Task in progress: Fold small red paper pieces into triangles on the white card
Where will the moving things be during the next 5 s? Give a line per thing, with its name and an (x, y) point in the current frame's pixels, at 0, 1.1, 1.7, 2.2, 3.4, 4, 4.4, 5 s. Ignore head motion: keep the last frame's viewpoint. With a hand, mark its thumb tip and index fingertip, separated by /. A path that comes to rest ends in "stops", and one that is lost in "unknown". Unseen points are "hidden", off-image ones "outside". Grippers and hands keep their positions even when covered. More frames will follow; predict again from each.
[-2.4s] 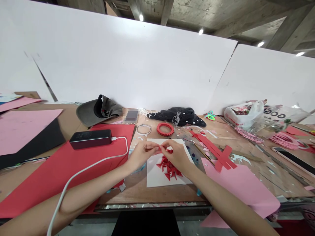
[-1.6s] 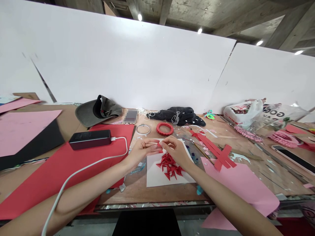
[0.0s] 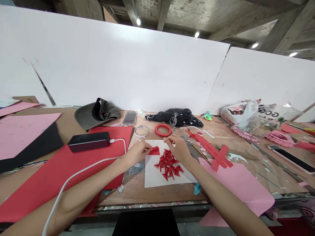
small red paper piece: (154, 151) (154, 150) (157, 141) (159, 144) (158, 146) (160, 143) (160, 143) (157, 142)
left hand: (153, 150)/(154, 153) (156, 156)/(157, 150) (154, 141)/(156, 139) (158, 144)/(159, 140) (158, 147)/(159, 148) (159, 147)/(160, 148) (159, 148)/(160, 145) (155, 142)/(155, 142)
right hand: (166, 139)/(165, 144) (165, 141)/(165, 147) (161, 145)/(160, 139) (166, 143)/(159, 142) (161, 148)/(158, 146) (161, 147)/(159, 140) (160, 148)/(159, 139) (165, 145)/(159, 140)

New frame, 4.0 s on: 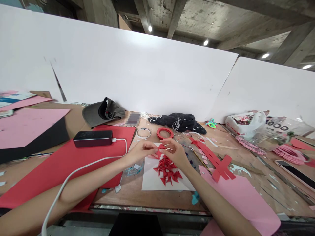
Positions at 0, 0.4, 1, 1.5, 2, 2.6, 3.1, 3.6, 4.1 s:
left hand: (160, 150)/(161, 152) (160, 151)/(161, 148) (156, 145)/(157, 145) (160, 153)/(163, 145) (158, 147)/(159, 147) (157, 145)/(157, 145) stops
right hand: (162, 151)/(161, 143) (161, 152)/(160, 142) (166, 149)/(161, 143) (163, 149)/(163, 147) (164, 148)/(164, 146) (163, 147)/(165, 148) (163, 147)/(169, 149) (163, 151)/(159, 145) (164, 150)/(160, 151)

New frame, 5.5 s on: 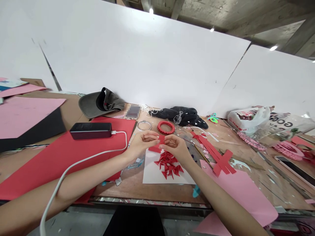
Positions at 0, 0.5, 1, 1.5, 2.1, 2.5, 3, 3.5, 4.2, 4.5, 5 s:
left hand: (160, 142)/(159, 136) (161, 144)/(163, 146) (161, 143)/(163, 144) (161, 143)/(162, 145) (160, 141)/(160, 142) (160, 143)/(163, 143) (160, 142)/(162, 145) (160, 142)/(160, 146) (160, 144)/(161, 139) (159, 143)/(159, 136) (160, 146)/(159, 140)
right hand: (162, 147)/(164, 141) (164, 143)/(164, 140) (168, 144)/(162, 146) (168, 146)/(161, 148) (163, 145)/(162, 142) (164, 145)/(163, 142) (163, 146)/(162, 143) (162, 146)/(162, 144) (167, 145)/(160, 146) (167, 140)/(164, 141) (163, 146)/(163, 146)

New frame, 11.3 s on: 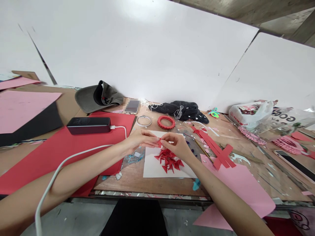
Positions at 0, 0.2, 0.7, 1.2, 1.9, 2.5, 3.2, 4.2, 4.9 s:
left hand: (159, 140)/(159, 139) (159, 140)/(160, 139) (158, 140)/(160, 137) (160, 138)/(162, 136) (159, 137)/(161, 134) (159, 138)/(159, 134) (158, 138)/(159, 134) (159, 138)/(160, 135) (160, 139)/(163, 134)
right hand: (162, 142)/(161, 142) (162, 142)/(160, 139) (163, 140)/(160, 140) (164, 139)/(162, 135) (163, 142)/(160, 134) (164, 141)/(160, 139) (164, 141)/(161, 136) (165, 139)/(161, 138) (166, 138)/(163, 137)

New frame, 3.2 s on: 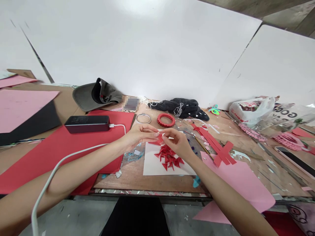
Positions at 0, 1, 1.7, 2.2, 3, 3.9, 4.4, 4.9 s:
left hand: (158, 136)/(158, 132) (158, 136)/(160, 132) (159, 137)/(162, 132) (158, 137)/(159, 133) (159, 139)/(162, 133) (161, 140)/(162, 138) (158, 136)/(159, 132) (161, 137)/(163, 136)
right hand: (164, 138)/(160, 134) (165, 137)/(161, 136) (165, 135)/(163, 134) (165, 137)/(158, 136) (167, 137)/(161, 139) (163, 139)/(159, 137) (166, 134)/(162, 131) (164, 135)/(163, 140)

